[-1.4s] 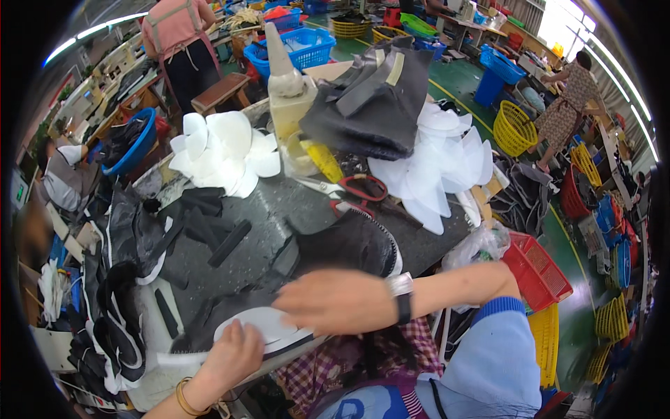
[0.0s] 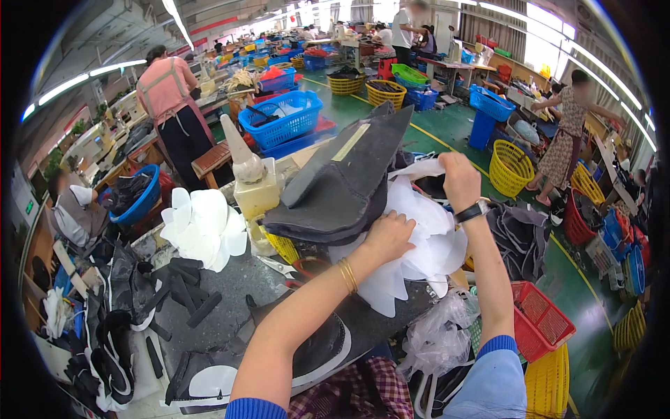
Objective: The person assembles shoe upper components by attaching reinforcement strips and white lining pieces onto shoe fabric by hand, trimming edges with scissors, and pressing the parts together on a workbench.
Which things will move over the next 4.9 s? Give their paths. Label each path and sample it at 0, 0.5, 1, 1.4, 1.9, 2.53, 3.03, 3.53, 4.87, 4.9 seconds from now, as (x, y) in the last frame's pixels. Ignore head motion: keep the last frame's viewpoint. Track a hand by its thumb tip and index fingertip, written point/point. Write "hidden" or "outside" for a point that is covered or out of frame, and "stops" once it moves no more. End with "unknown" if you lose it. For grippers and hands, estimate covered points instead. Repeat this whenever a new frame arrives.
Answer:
translucent white half-moon lining piece: hidden hidden (406, 239) (408, 162) (284, 330) (320, 336) stops
black shoe fabric piece with padded end: hidden hidden hidden hidden hidden hidden hidden (361, 210) (210, 319) (210, 319)
pile of translucent white lining pieces: (417, 230) (407, 248) (415, 244) (400, 252) stops
left hand: (406, 242)/(402, 226) (385, 213)/(386, 210) (382, 257)/(384, 254) (397, 215)/(394, 207) (278, 328)/(268, 330) (315, 335)/(303, 343) (307, 349)/(319, 335) (384, 177)/(346, 144) outside unknown
right hand: (444, 169)/(439, 162) (426, 292)/(423, 282) (400, 279)/(415, 247) (412, 283)/(422, 245) (341, 330)/(334, 321) (359, 355)/(348, 346) (339, 346)/(330, 340) (391, 151)/(394, 148) outside/(352, 417) outside/(350, 417)

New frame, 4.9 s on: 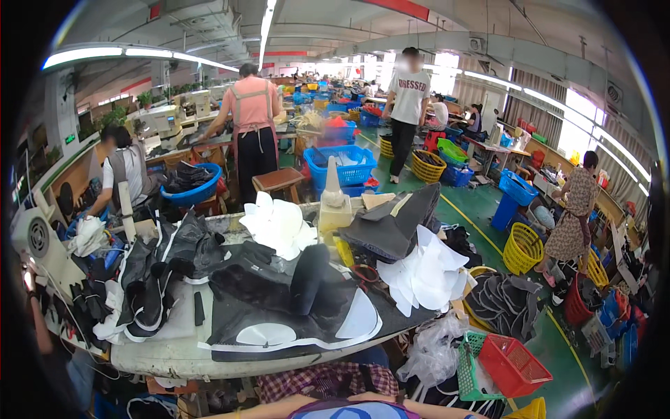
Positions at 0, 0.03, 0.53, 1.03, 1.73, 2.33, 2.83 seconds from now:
right hand: (366, 405)/(357, 401) (364, 404)/(356, 401) (344, 401)/(338, 399) (339, 397)/(335, 397) (336, 399)/(334, 401) (301, 397)/(310, 395) (216, 400)/(230, 383)

